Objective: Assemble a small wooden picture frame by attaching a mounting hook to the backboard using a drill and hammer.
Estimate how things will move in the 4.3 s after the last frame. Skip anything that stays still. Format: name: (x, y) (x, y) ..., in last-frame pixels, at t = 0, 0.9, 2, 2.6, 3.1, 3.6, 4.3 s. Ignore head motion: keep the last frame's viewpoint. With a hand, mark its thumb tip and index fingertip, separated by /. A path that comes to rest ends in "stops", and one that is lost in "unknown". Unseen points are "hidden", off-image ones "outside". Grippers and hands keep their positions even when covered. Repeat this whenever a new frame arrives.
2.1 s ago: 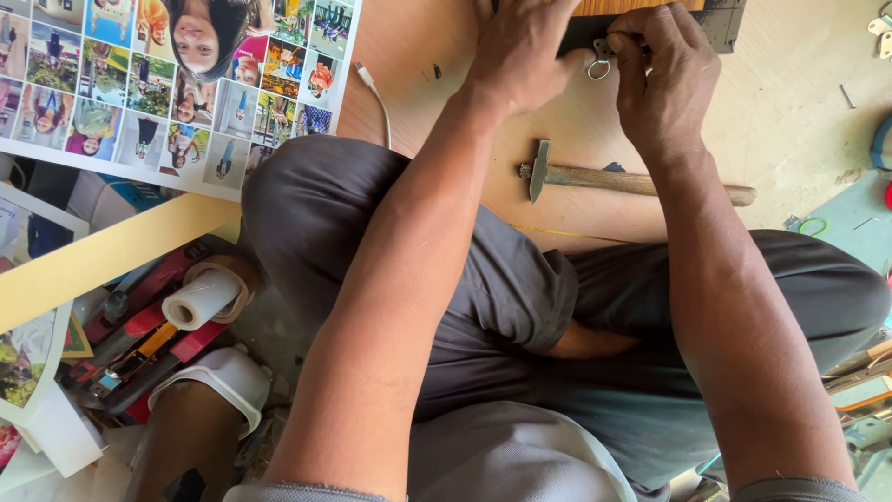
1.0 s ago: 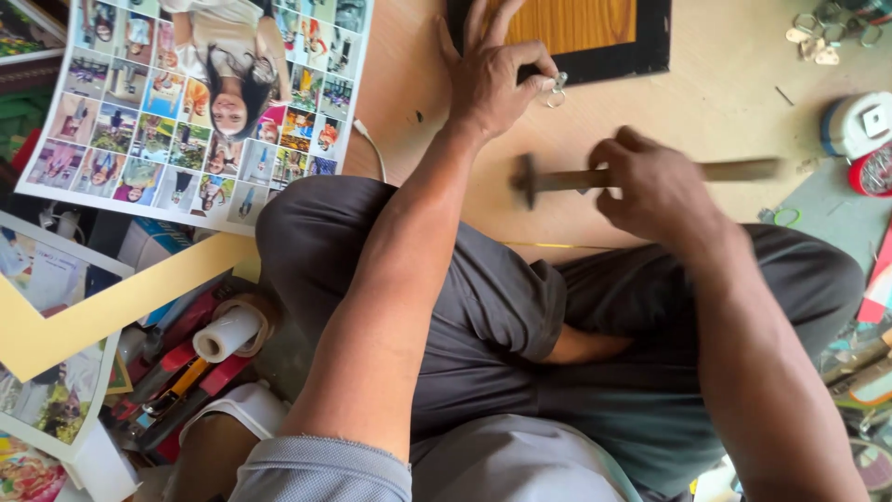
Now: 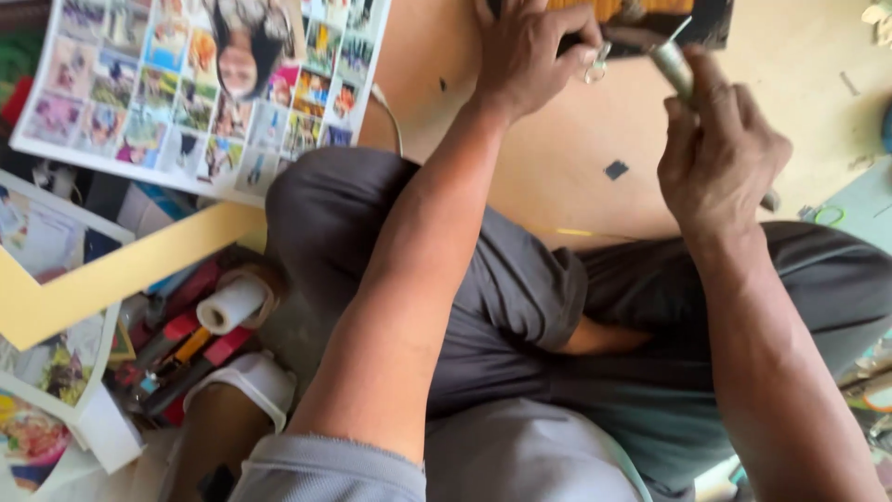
wooden-handled hammer: (693, 89) (635, 173) stops
dark picture frame with wood-grain backboard: (613, 11) outside stops
metal ring mounting hook: (596, 63) (608, 84) (603, 74) stops
left hand: (592, 53)/(583, 45) (601, 68)/outside (577, 61)/outside (596, 82)/outside (589, 80)/outside (597, 82)/outside (587, 60)/outside
right hand: (674, 100)/(685, 59) (619, 79)/(633, 73) outside unknown

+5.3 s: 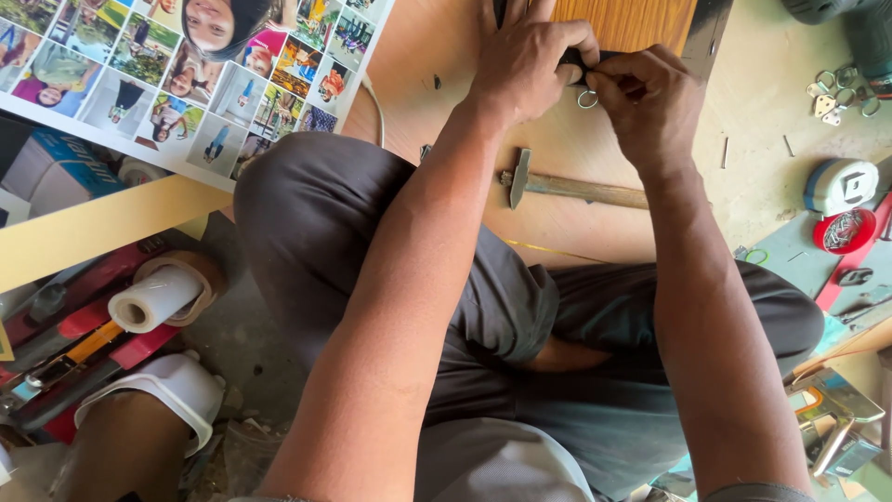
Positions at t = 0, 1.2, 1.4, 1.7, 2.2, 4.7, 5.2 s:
cordless drill: (853, 20) (788, 84) (777, 95) (781, 76) (846, 47) (810, 73) (810, 73)
left hand: (573, 76)/(583, 61) (586, 80)/(594, 62) (587, 83)/(592, 63) (573, 76)/(582, 61) (576, 99)/(598, 28) (590, 109)/(567, 34) (567, 89)/(575, 55)

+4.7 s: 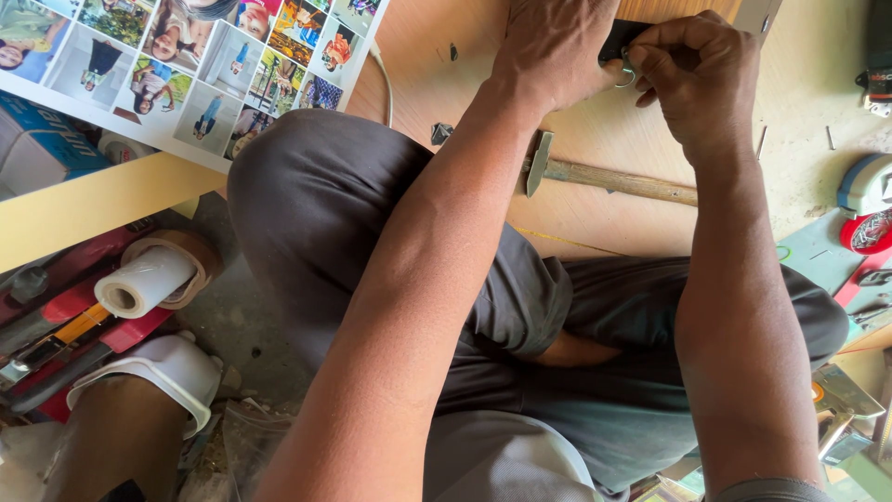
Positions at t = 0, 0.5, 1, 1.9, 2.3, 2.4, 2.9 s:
cordless drill: (879, 49) (879, 49) (879, 49) hidden hidden hidden (810, 85)
left hand: (620, 78)/outside (599, 53)/(614, 13) (601, 49)/(612, 22) (609, 56)/(627, 31) (610, 61)/(614, 48) (610, 61)/(614, 47) (618, 56)/(624, 49)

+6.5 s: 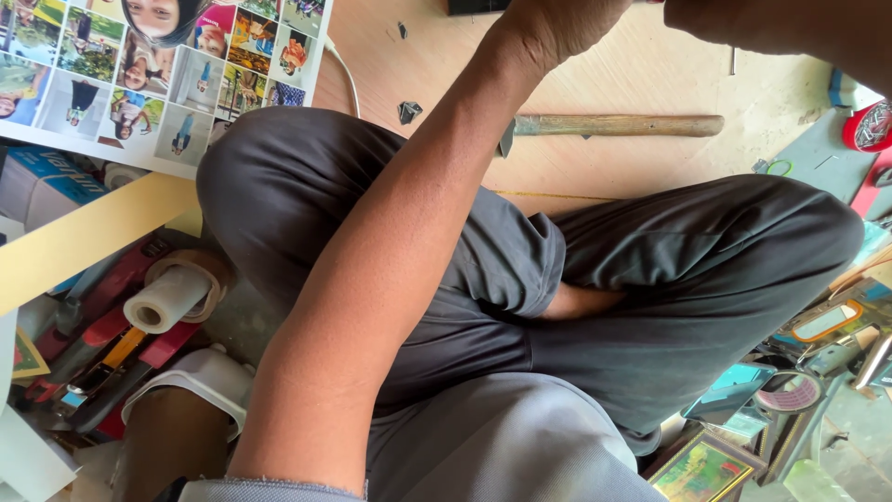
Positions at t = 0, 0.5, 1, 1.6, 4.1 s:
dark picture frame with wood-grain backboard: (477, 6) (477, 6) (477, 6) outside outside

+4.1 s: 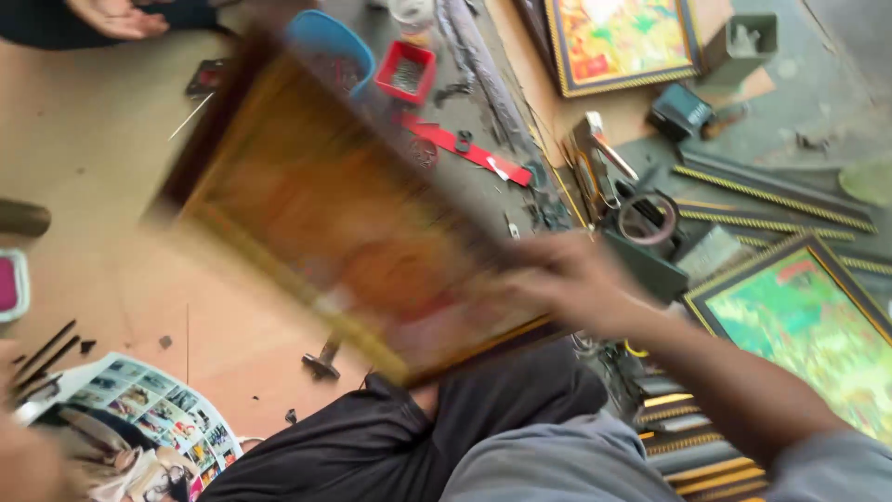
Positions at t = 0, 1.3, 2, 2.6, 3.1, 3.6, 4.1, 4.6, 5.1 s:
dark picture frame with wood-grain backboard: (362, 216) (690, 40) (607, 38) stops
dark picture frame with wood-grain backboard: (808, 349) hidden (795, 302) (809, 332) outside (262, 291) (149, 298) (148, 340) (193, 302)
right hand: (513, 283)/(509, 279) (626, 99)/(646, 66) (856, 244)/(889, 252) outside outside (396, 162)/(410, 162) (143, 262)/(142, 241) (250, 263)/(245, 248) (338, 240)/(328, 221)

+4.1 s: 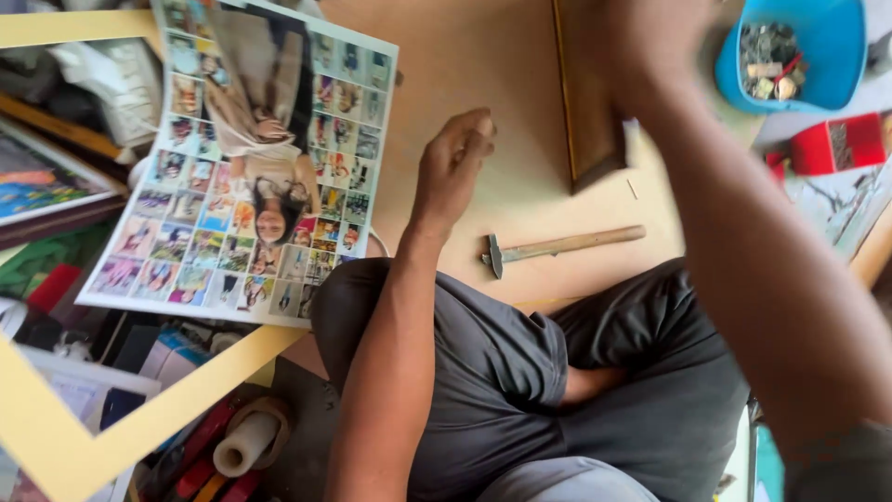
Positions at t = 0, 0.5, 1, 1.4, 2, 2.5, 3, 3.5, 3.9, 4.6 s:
dark picture frame with wood-grain backboard: (596, 84) (514, 103) (522, 97) (552, 91) (548, 95) (550, 118) stops
white and blue tape measure: (762, 164) (762, 164) (762, 164) (762, 164) (773, 142) (595, 187) (658, 158) (646, 151) (630, 157) (639, 144)
left hand: (484, 126)/(487, 114) (458, 138)/(452, 118) (453, 147)/(418, 122) (488, 222)/(476, 150) (485, 198)/(477, 139) (574, 200)/(562, 195) (458, 189)/(449, 194) (447, 184)/(444, 187) (438, 191)/(444, 193) (446, 179)/(448, 187)
right hand: (573, 27)/(595, 9) (584, 121)/(593, 102) (640, 181)/(657, 158) (705, 165)/(713, 166) (747, 156)/(776, 129) (579, 202)/(597, 173) (638, 160)/(646, 149) (623, 158)/(638, 147) (609, 160)/(619, 149) (623, 156)/(638, 132)

